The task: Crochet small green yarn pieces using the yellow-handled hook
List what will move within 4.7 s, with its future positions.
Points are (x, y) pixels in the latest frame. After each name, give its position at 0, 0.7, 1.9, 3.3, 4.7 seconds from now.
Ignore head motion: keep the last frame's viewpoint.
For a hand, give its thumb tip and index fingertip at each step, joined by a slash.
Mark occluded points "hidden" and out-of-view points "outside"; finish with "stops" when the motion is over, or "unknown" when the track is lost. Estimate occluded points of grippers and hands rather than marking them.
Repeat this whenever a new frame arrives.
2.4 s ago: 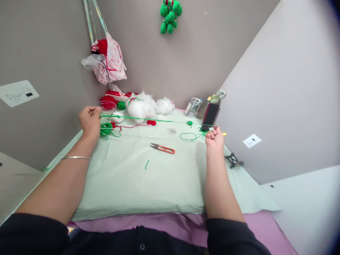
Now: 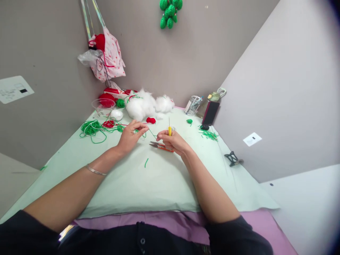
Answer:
yellow-handled crochet hook: (170, 131) (168, 132) (149, 156) (166, 140) (171, 130)
left hand: (148, 128)/(148, 130) (157, 136)/(155, 138) (149, 128)/(147, 130) (157, 132)/(153, 130) (158, 133)/(156, 130)
right hand: (157, 136)/(159, 138) (156, 135)/(159, 138) (148, 163)/(146, 162) (159, 133)/(156, 134) (159, 131)/(159, 130)

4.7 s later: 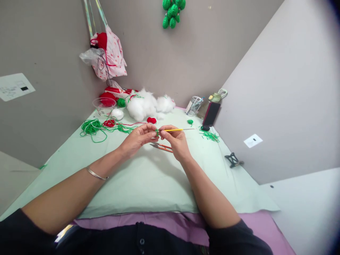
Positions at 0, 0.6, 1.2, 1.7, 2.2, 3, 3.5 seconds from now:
yellow-handled crochet hook: (173, 130) (172, 131) (179, 127) (181, 127) (177, 129) (186, 148) (184, 157)
green yarn working end with crochet stitches: (157, 132) (157, 132) (160, 131) (163, 132) (158, 136) (162, 147) (161, 155)
left hand: (159, 133)/(157, 130) (158, 131)/(152, 133) (161, 136)/(158, 128) (162, 138)/(160, 130) (137, 109)/(144, 128) (164, 149)/(164, 137) (167, 158)/(160, 133)
right hand: (160, 131)/(160, 131) (160, 131)/(159, 130) (167, 127)/(165, 125) (170, 126)/(168, 124) (165, 130)/(163, 128) (171, 146)/(169, 143) (168, 154)/(166, 152)

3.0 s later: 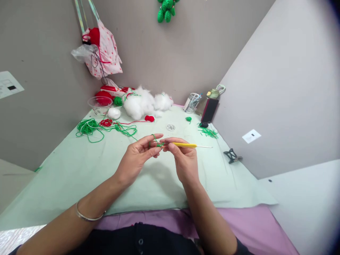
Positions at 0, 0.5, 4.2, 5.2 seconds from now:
yellow-handled crochet hook: (185, 145) (183, 154) (167, 148) (186, 163)
green yarn working end with crochet stitches: (160, 145) (159, 153) (145, 151) (161, 157)
left hand: (162, 147)/(162, 135) (166, 156)/(158, 131) (148, 147)/(144, 147) (165, 158)/(162, 143)
right hand: (169, 144)/(167, 141) (167, 152)/(164, 150) (256, 158)/(239, 164) (170, 159)/(166, 155)

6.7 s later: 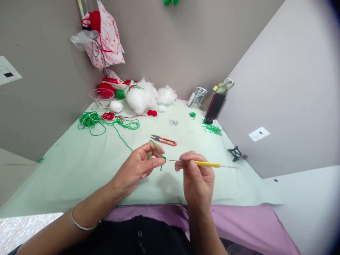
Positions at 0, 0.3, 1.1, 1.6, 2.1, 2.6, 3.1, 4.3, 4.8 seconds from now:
yellow-handled crochet hook: (206, 164) (205, 166) (198, 171) (194, 174) (195, 163) (198, 157) (196, 164) (199, 161) (205, 166)
green yarn working end with crochet stitches: (164, 159) (164, 159) (167, 164) (166, 163) (166, 164) (177, 161) (169, 163) (173, 158) (170, 158)
left hand: (167, 160)/(163, 153) (168, 161)/(163, 153) (171, 165)/(159, 155) (172, 164)/(160, 158) (172, 166)/(160, 163) (144, 145)/(140, 146) (145, 124)/(161, 149) (174, 158)/(177, 147) (173, 156)/(175, 147)
right hand: (189, 160)/(183, 160) (186, 160)/(180, 160) (179, 163)/(172, 165) (176, 167)/(170, 161) (183, 161)/(176, 160) (186, 154)/(181, 154) (181, 159)/(176, 157) (182, 156)/(177, 153) (185, 161)/(176, 158)

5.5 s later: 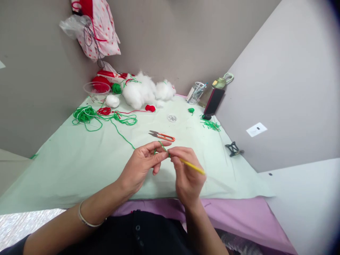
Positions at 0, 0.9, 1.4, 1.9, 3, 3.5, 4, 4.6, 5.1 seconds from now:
yellow-handled crochet hook: (192, 166) (199, 177) (205, 157) (206, 162) (197, 165) (204, 154) (191, 178) (197, 168) (201, 158)
right hand: (174, 157)/(167, 152) (178, 162)/(170, 155) (187, 154)/(179, 152) (185, 155)/(179, 151) (178, 155)/(171, 151) (187, 151)/(180, 150) (175, 162)/(168, 155) (181, 157)/(174, 151) (183, 152)/(176, 150)

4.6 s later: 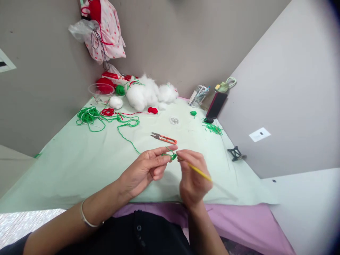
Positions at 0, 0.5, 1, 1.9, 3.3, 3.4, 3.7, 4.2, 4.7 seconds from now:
yellow-handled crochet hook: (200, 172) (205, 162) (204, 157) (194, 176) (202, 163) (203, 161) (204, 161) (201, 163) (209, 164)
left hand: (173, 154)/(178, 148) (174, 155)/(177, 149) (175, 156)/(177, 148) (176, 154)/(176, 145) (174, 156)/(177, 148) (176, 159)/(177, 150) (175, 156)/(173, 144) (174, 158)/(174, 144) (172, 155)/(172, 146)
right hand: (184, 160)/(178, 154) (186, 155)/(180, 153) (192, 154)/(183, 154) (176, 162)/(170, 155) (188, 158)/(180, 155) (188, 156)/(180, 154) (190, 157)/(181, 155) (186, 159)/(178, 157) (193, 160)/(183, 158)

